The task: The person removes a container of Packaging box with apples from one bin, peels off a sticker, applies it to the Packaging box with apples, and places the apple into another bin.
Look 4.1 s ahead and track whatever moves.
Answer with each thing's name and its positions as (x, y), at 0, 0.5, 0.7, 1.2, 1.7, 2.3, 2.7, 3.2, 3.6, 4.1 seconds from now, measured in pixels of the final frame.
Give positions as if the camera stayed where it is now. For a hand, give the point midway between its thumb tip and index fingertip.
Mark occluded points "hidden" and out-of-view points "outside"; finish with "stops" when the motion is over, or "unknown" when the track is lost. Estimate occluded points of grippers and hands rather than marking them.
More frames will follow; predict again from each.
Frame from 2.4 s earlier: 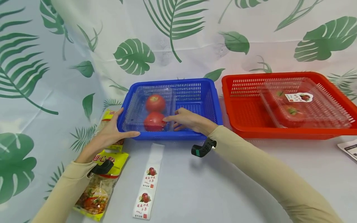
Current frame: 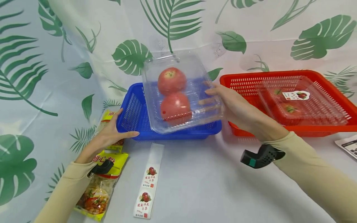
clear plastic box of red fruit: (181, 92) (204, 138) (217, 166) (225, 183) (217, 187) (210, 177) (210, 171) (211, 166) (210, 166) (208, 168)
left hand: (136, 119) (136, 119) (135, 119) (137, 119) (180, 162) (179, 160) (180, 156) (180, 154) (164, 158) (154, 179)

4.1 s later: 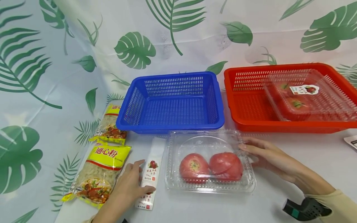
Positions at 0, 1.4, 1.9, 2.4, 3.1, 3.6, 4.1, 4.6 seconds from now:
white sticker backing strip: (151, 173) (154, 157) (189, 153) (190, 155) (177, 144) (138, 165) (146, 171) (150, 163)
apple label sticker: (151, 171) (157, 151) (194, 140) (196, 146) (203, 131) (206, 134) (208, 138) (207, 141)
left hand: (155, 173) (161, 164) (202, 153) (208, 151) (181, 154) (143, 170) (153, 171) (152, 165)
right hand: (246, 142) (226, 160) (205, 152) (208, 144) (220, 135) (227, 133) (226, 137) (225, 141)

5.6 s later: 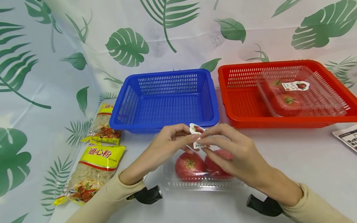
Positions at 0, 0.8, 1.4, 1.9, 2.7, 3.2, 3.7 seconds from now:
apple label sticker: (198, 136) (201, 152) stops
left hand: (203, 139) (203, 155) (202, 154) (202, 146) (199, 144) (201, 143) (201, 162)
right hand: (207, 146) (208, 149) (206, 149) (206, 144) (206, 141) (213, 145) (213, 155)

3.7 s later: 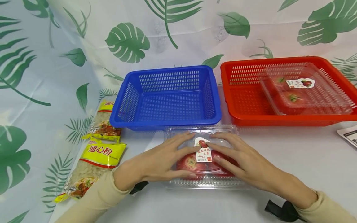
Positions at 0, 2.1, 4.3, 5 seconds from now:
clear plastic box of red fruit: (206, 158) (211, 172) (272, 71) (268, 78)
apple label sticker: (203, 150) (209, 166) (274, 60) (267, 68)
left hand: (203, 161) (184, 151) (243, 115) (243, 105)
right hand: (215, 154) (248, 143) (307, 64) (297, 69)

